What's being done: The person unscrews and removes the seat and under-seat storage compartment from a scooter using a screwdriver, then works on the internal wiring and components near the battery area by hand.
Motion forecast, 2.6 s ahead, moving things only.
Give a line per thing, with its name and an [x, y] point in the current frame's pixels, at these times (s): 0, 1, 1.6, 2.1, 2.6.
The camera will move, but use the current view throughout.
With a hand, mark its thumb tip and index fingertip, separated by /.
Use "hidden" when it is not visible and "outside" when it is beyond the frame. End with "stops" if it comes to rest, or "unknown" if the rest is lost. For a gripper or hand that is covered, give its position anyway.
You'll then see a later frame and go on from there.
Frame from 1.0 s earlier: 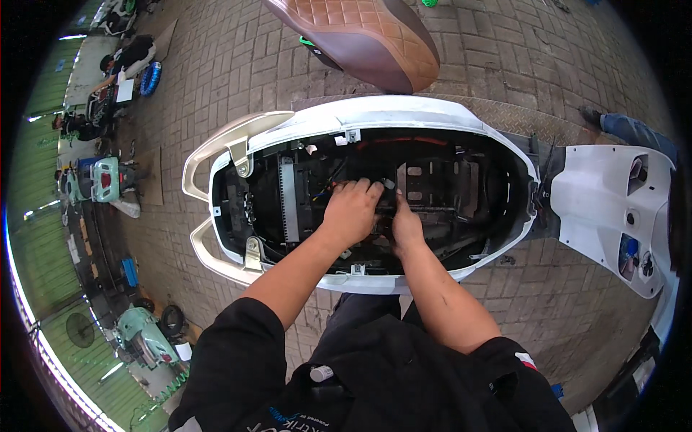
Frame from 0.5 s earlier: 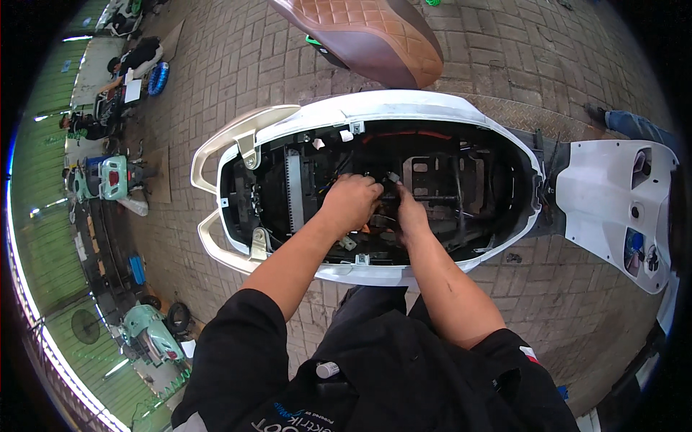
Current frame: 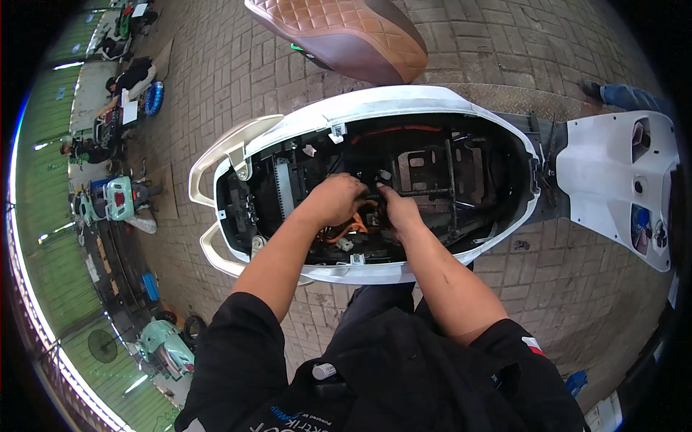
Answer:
left hand: [361, 204]/[364, 194] [359, 200]/[357, 187] [361, 200]/[364, 186] [360, 205]/[353, 186] [315, 204]/[310, 188]
right hand: [382, 182]/[376, 195] [373, 179]/[373, 196] [376, 178]/[372, 188] [386, 175]/[382, 186] [383, 175]/[383, 183]

